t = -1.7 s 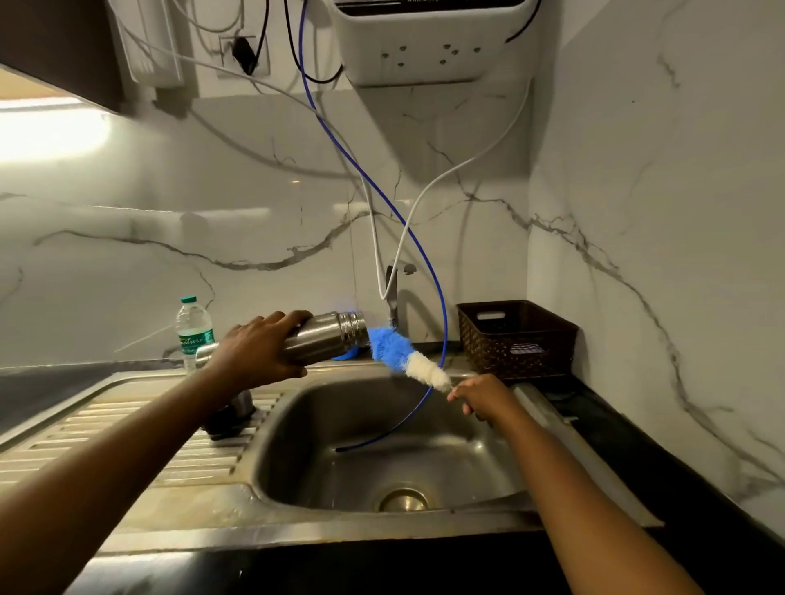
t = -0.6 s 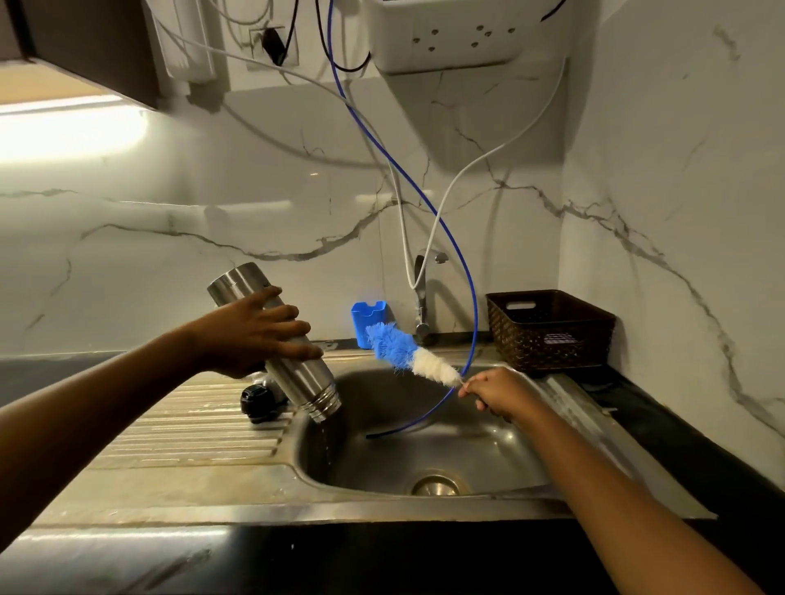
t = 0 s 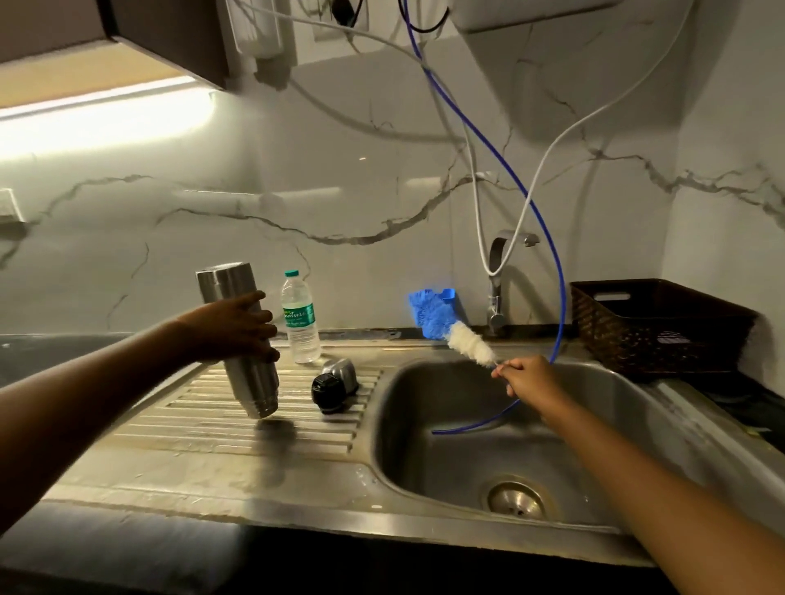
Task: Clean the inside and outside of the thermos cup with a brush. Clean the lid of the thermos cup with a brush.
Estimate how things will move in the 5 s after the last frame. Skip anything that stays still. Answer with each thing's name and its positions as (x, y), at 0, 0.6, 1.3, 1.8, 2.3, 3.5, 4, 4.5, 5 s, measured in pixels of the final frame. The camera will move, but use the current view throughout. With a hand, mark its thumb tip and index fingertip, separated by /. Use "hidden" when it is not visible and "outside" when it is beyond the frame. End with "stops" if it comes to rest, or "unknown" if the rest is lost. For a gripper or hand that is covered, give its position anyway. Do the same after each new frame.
blue and white bottle brush: (478, 350) (483, 354) (481, 355) (487, 353) (501, 350) (448, 265) (450, 249) (490, 278) (512, 323)
small steel thermos cup: (342, 375) (342, 375) (342, 375) (342, 375) (350, 374) (390, 346) (390, 348) (394, 347) (399, 351)
left hand: (227, 346)/(275, 350) (237, 360)/(288, 357) (233, 364)/(283, 359) (329, 378)/(341, 347) (357, 375)/(344, 360) (379, 343)/(389, 347) (380, 345)/(389, 348) (381, 343)/(392, 348) (383, 340)/(401, 350)
right hand: (498, 369)/(491, 377) (506, 368)/(499, 376) (505, 369)/(498, 378) (512, 368)/(504, 376) (524, 364)/(518, 371) (459, 245)/(456, 237) (465, 232)/(465, 217) (520, 280)/(522, 275) (547, 320)/(532, 311)

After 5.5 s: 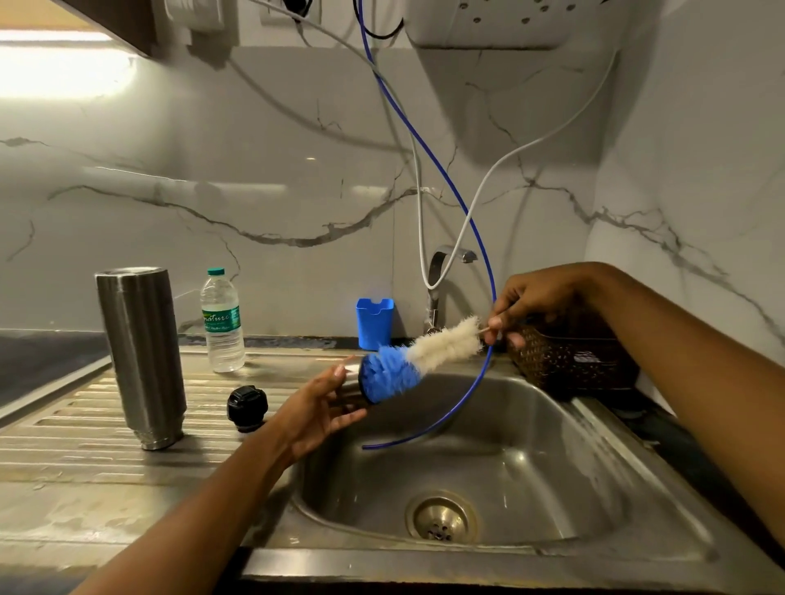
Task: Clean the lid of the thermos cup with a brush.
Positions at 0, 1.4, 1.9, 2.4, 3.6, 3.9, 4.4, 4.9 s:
blue and white bottle brush: (457, 340) (444, 348) (441, 347) (453, 355) (486, 343) (490, 337) (489, 343) (473, 351)
small steel thermos cup: (356, 383) (336, 370) (332, 362) (340, 368) (358, 368) (354, 368) (337, 354) (348, 361)
left hand: (347, 369)/(360, 364) (334, 367)/(340, 349) (336, 362)/(335, 340) (338, 372)/(343, 342) (358, 393)/(356, 349) (358, 387)/(352, 351) (326, 350)/(335, 352) (331, 349)/(348, 350)
right hand: (485, 330)/(489, 341) (497, 351)/(500, 339) (489, 352)/(492, 349) (497, 348)/(501, 362) (522, 334)/(528, 356) (529, 326)/(531, 346) (523, 360)/(517, 368) (501, 370)/(489, 360)

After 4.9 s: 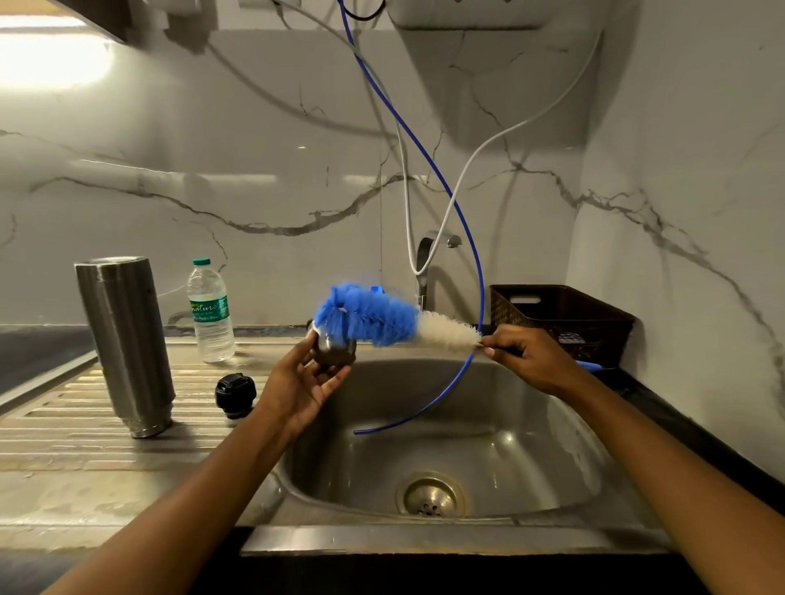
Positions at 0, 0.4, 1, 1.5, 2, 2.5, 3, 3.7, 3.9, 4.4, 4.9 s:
blue and white bottle brush: (457, 334) (476, 346) (471, 353) (468, 348) (475, 347) (449, 348) (464, 345) (465, 347) (451, 345) (471, 343) (447, 352)
left hand: (315, 334)/(334, 335) (312, 331)/(335, 334) (321, 326)/(351, 334) (322, 330)/(351, 333) (312, 324)/(343, 330) (313, 329)/(344, 330) (321, 314)/(343, 324) (307, 321)/(337, 325) (306, 320)/(340, 323) (314, 324)/(346, 329) (319, 330)/(344, 332)
right hand: (485, 351)/(473, 342) (501, 364)/(488, 351) (496, 362)/(486, 349) (496, 357)/(487, 342) (499, 359)/(492, 345) (478, 362)/(469, 347) (488, 358)/(483, 344) (490, 357)/(483, 345) (476, 358)/(470, 346) (495, 356)/(489, 342) (472, 364)/(464, 351)

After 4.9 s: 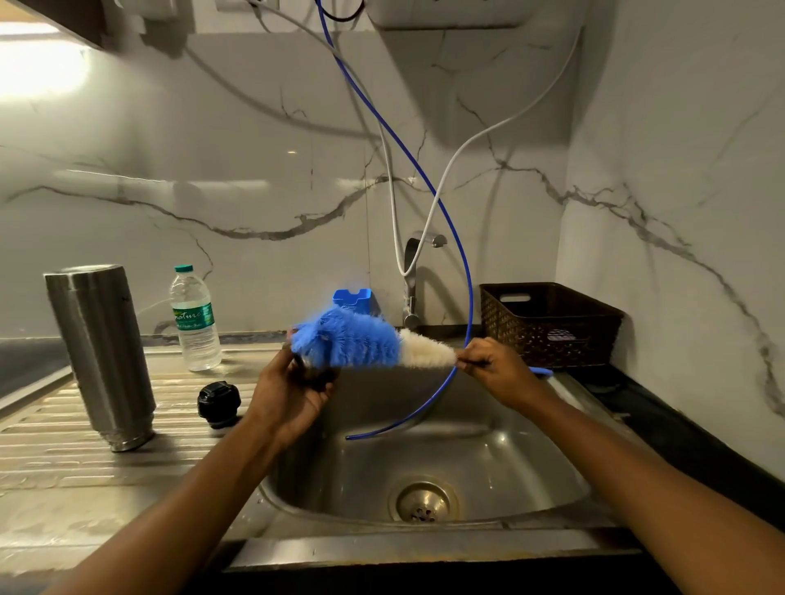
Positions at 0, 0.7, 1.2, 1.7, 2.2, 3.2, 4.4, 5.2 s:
blue and white bottle brush: (434, 353) (453, 351) (458, 351) (461, 362) (447, 370) (452, 369) (446, 354) (449, 382)
small steel thermos cup: (310, 361) (318, 345) (300, 336) (305, 339) (324, 345) (313, 351) (328, 376) (326, 384)
left hand: (300, 334)/(327, 336) (303, 323)/(325, 332) (290, 337)/(287, 322) (311, 351)/(294, 323) (325, 359)/(314, 324) (322, 368)/(306, 332) (351, 394)/(333, 356) (339, 403)/(345, 344)
right hand: (460, 364)/(451, 351) (478, 366)/(469, 352) (484, 367)/(477, 360) (487, 371)/(481, 374) (474, 377)/(468, 380) (481, 377)/(472, 378) (468, 369)/(463, 371) (471, 395)/(468, 400)

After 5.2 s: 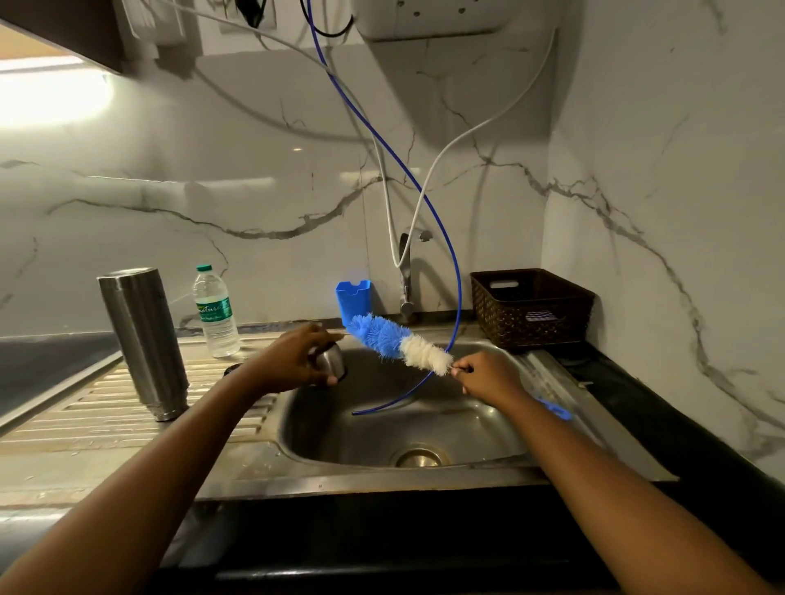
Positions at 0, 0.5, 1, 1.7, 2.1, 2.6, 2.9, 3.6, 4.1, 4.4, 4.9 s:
blue and white bottle brush: (434, 358) (413, 367) (411, 372) (419, 343) (374, 251) (352, 265) (360, 248) (398, 273) (414, 311) (413, 317) (424, 325)
small steel thermos cup: (329, 362) (204, 405) (169, 431) (157, 435) stops
black thermos stopper lid: (232, 371) (232, 371) (232, 371) (268, 359) (266, 344) (294, 353) (290, 350) (296, 337) (321, 328) (316, 329) (323, 333)
left hand: (338, 376)/(344, 328) (210, 426)/(227, 377) (180, 440)/(193, 385) (282, 367)/(266, 351) (256, 337)/(262, 337) (288, 348)/(295, 343) (283, 342)/(292, 340) (295, 340)/(298, 330) (318, 331)/(316, 318) (313, 329)/(313, 316) (322, 336)/(321, 320)
right hand: (453, 369)/(452, 373) (433, 377)/(433, 377) (433, 381)/(432, 382) (441, 357)/(437, 361) (401, 257)/(403, 241) (364, 243)/(360, 239) (371, 226)/(368, 217) (419, 281)/(419, 279) (446, 322)/(432, 313) (445, 329)/(431, 318) (450, 337)/(437, 325)

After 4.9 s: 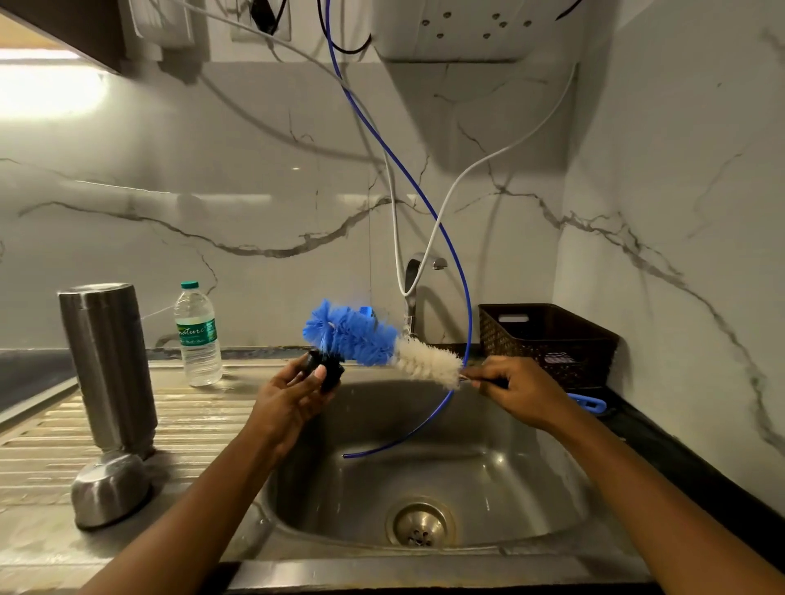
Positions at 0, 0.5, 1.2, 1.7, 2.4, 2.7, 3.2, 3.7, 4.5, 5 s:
blue and white bottle brush: (439, 366) (441, 365) (447, 369) (443, 372) (444, 375) (442, 378) (448, 372) (438, 381) (439, 387) (431, 387)
black thermos stopper lid: (323, 369) (318, 366) (319, 362) (309, 360) (305, 360) (302, 362) (309, 353) (306, 353) (318, 358) (335, 363)
left hand: (321, 373)/(321, 353) (325, 372)/(316, 346) (318, 369)/(315, 353) (311, 366)/(305, 356) (312, 367)/(297, 356) (313, 371)/(292, 358) (302, 360)/(306, 345) (314, 372)/(294, 344) (321, 373)/(304, 349) (319, 365)/(331, 356)
right hand: (470, 381)/(455, 366) (473, 383)/(458, 368) (482, 390)/(467, 379) (478, 393)/(464, 378) (479, 398)/(463, 382) (476, 399)/(463, 383) (480, 393)/(467, 379) (476, 396)/(463, 387) (474, 401)/(458, 392) (466, 405)/(452, 398)

